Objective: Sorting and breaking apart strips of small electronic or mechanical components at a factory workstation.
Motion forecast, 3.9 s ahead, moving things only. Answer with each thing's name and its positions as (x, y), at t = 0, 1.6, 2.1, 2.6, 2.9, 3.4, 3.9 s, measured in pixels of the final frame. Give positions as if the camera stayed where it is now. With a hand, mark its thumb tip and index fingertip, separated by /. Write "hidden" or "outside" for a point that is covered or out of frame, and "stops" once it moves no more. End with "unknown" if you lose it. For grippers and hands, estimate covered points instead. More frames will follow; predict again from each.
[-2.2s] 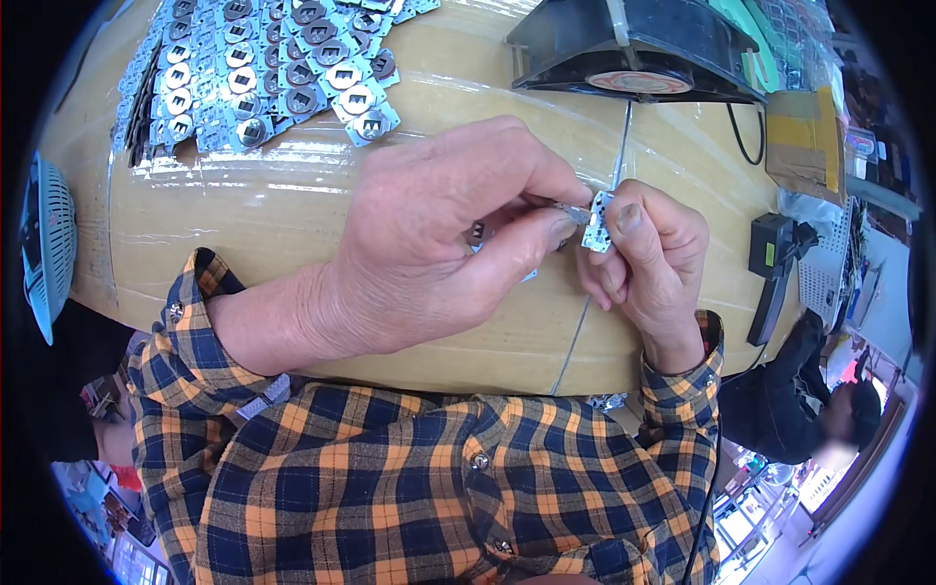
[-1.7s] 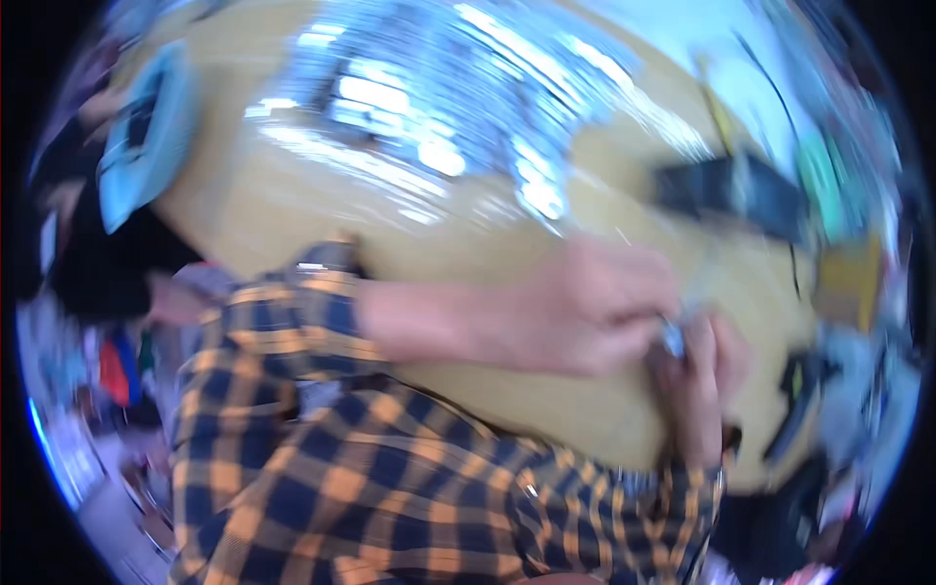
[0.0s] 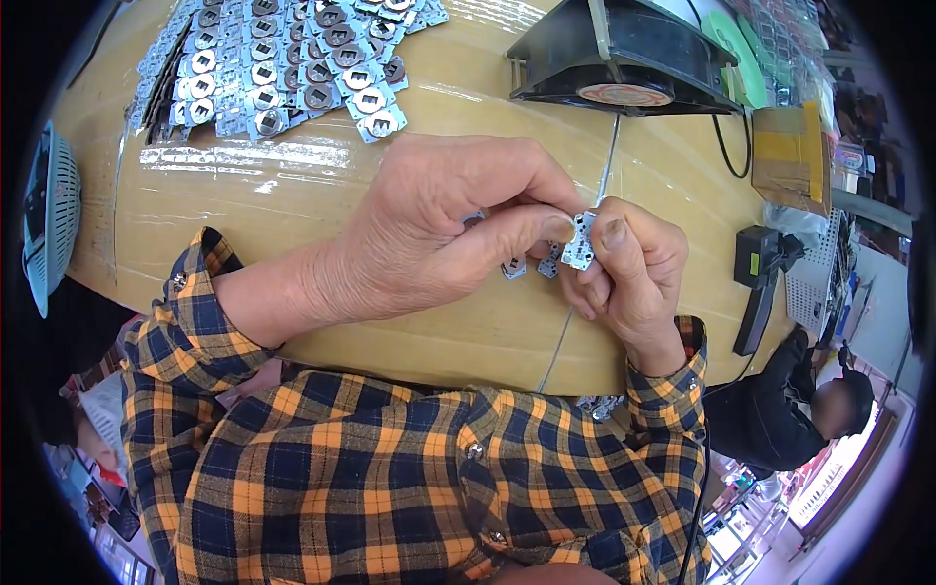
short circuit board strip: (570, 237) (526, 244) hidden hidden hidden hidden hidden
left hand: (543, 224)/(565, 204) (527, 260)/(520, 229) unknown
right hand: (606, 219)/(576, 261) (641, 161)/(626, 204) (647, 155)/(628, 199) (618, 157)/(602, 201) stops

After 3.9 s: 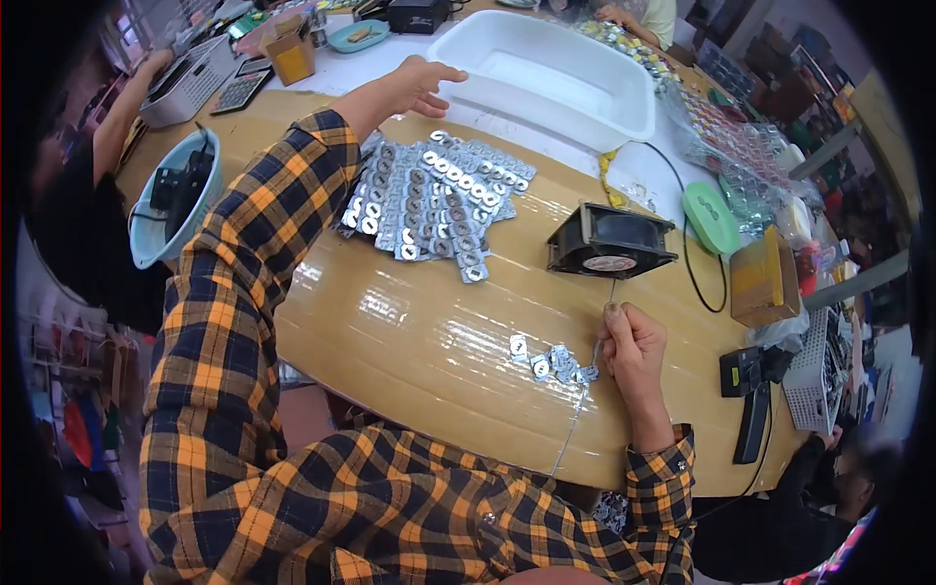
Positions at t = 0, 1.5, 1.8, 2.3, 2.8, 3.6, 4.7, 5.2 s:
long circuit board strip: hidden (495, 289) (547, 318) (551, 329) (544, 345) (550, 346) (566, 323) (573, 342)
coin cell battery: hidden hidden (612, 329) (597, 344) (576, 362) (594, 355) hidden hidden
left hand: (470, 75)/(446, 80) (494, 290)/(501, 288) (551, 316)/(558, 321) (563, 338)/(553, 337) (555, 355)/(543, 348) (558, 355)/(557, 351) (554, 321)/(575, 306) (548, 339)/(564, 329)
right hand: (616, 306)/(608, 339) (623, 311)/(614, 339) (627, 321)/(612, 350) (606, 340)/(600, 365) (577, 362)/(587, 377) (587, 355)/(592, 369) (586, 345)/(580, 371) (605, 329)/(596, 362)

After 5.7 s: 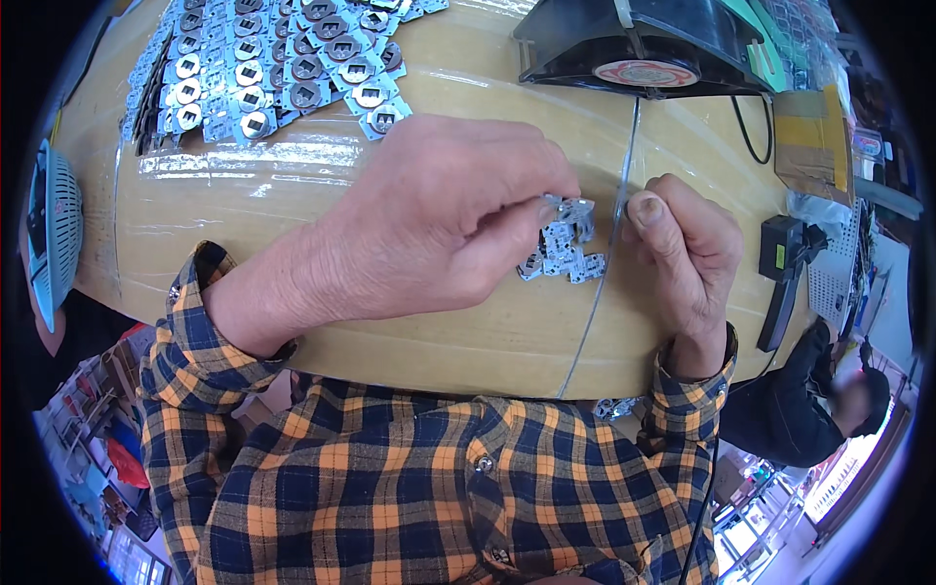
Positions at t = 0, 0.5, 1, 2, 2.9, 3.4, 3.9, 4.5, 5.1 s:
long circuit board strip: (553, 208) (543, 222) (558, 201) (539, 180) (540, 200) (558, 223) (550, 228) (554, 210) (552, 188)
left hand: (523, 200)/(555, 192) (577, 237)/(579, 213) (556, 213)/(607, 186) (546, 187)/(567, 173) (537, 210)/(562, 201) (543, 231)/(568, 219) (554, 229)/(575, 222) (566, 220)/(588, 202) (580, 203)/(587, 174)
right hand: (638, 200)/(635, 239) (612, 239)/(602, 265) (648, 189)/(624, 243) (630, 202)/(626, 239) (613, 220)/(611, 226) (624, 208)/(614, 217) (630, 196)/(612, 212) (612, 221)/(608, 244) (665, 179)/(634, 231)

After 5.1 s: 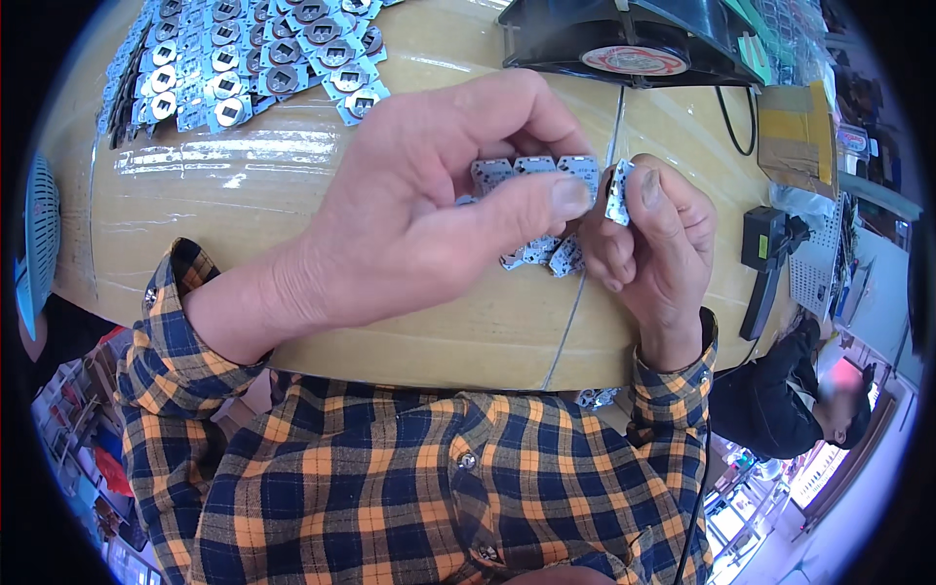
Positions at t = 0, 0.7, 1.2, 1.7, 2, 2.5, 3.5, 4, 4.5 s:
long circuit board strip: (535, 175) (565, 180) (549, 183) (550, 200) (565, 214) (573, 188) (580, 199) (562, 229) (580, 218)
coin cell battery: hidden hidden (616, 197) hidden hidden hidden (620, 207) (601, 212) hidden
left hand: (565, 191)/(572, 161) (538, 188)/(582, 164) (543, 198)/(581, 183) (548, 207)/(577, 194) (572, 209)/(569, 207) (551, 195)/(572, 172) (548, 196)/(585, 179) (531, 216)/(556, 217) (565, 215)/(565, 201)
right hand: (652, 168)/(619, 221) (630, 178)/(611, 228) (624, 197)/(601, 229) (596, 208)/(585, 230) (635, 192)/(601, 244) (653, 167)/(626, 225) (628, 206)/(617, 237) (608, 210)/(605, 232) (615, 205)/(596, 238)

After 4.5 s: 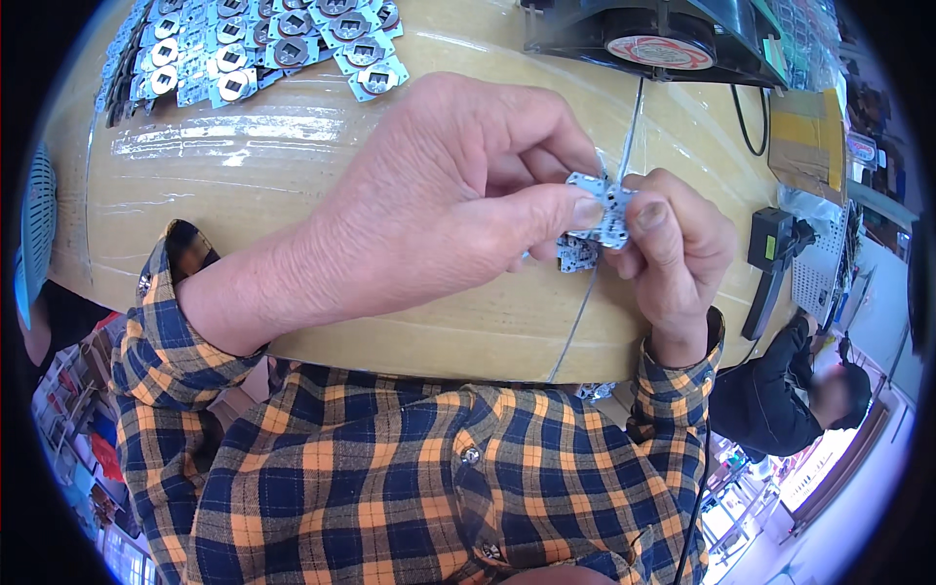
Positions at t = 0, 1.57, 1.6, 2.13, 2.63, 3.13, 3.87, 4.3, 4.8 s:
long circuit board strip: (600, 209) (610, 212) (610, 213) (603, 224) (620, 217) (614, 197) hidden hidden hidden
long circuit board strip: (351, 35) (351, 35) (351, 35) (351, 35) (351, 35) (351, 35) (351, 35) (351, 35) (564, 176)
coin cell battery: hidden hidden hidden (644, 188) hidden hidden hidden hidden (663, 198)
bunch of small circuit boards: (576, 253) (576, 253) (576, 253) (576, 253) (576, 253) (576, 253) (600, 197) (623, 189) (651, 180)
left hand: (586, 205)/(585, 191) (562, 209)/(584, 195) (561, 210)/(582, 195) (561, 220)/(571, 219) (599, 211)/(621, 188) (585, 228)/(604, 191) outside outside (512, 159)/(544, 124)
right hand: (636, 198)/(612, 230) (657, 172)/(628, 229) (656, 173)/(628, 227) (667, 176)/(645, 217) (654, 188)/(614, 240) (654, 169)/(628, 234) (482, 285)/(511, 274) (618, 179)/(626, 175) (681, 189)/(647, 215)

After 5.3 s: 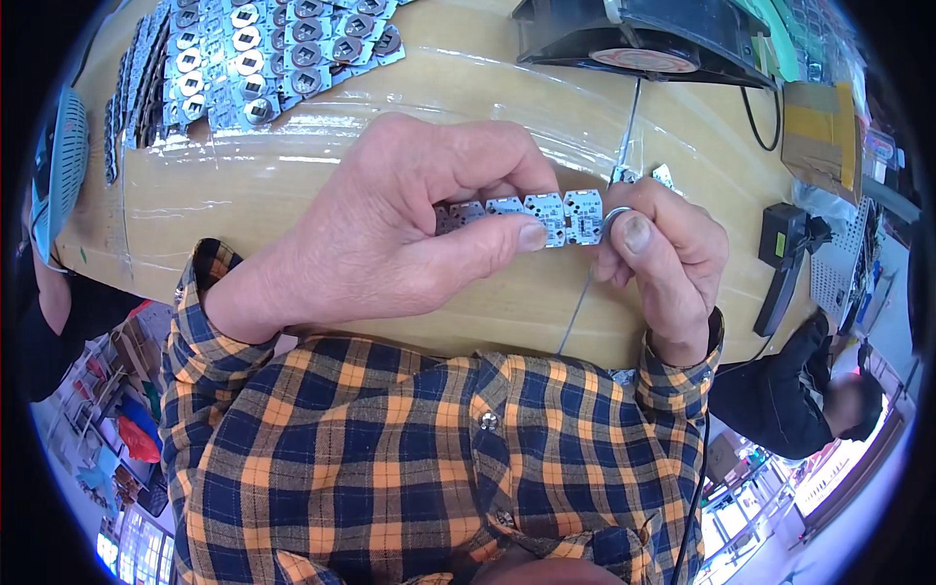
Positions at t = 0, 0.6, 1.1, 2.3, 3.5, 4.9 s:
long circuit board strip: (519, 216) (525, 244) (558, 204) (531, 214) (566, 221) (536, 215)
left hand: (523, 233)/(539, 213) (531, 273)/(533, 257) (522, 206)/(567, 174) (537, 225)/(555, 209) (526, 218)/(573, 192) (528, 211)/(555, 202)
right hand: (624, 212)/(609, 248) (591, 250)/(586, 273) (615, 191)/(597, 231) (603, 216)/(610, 232) (620, 196)/(593, 233) (594, 217)/(600, 225)

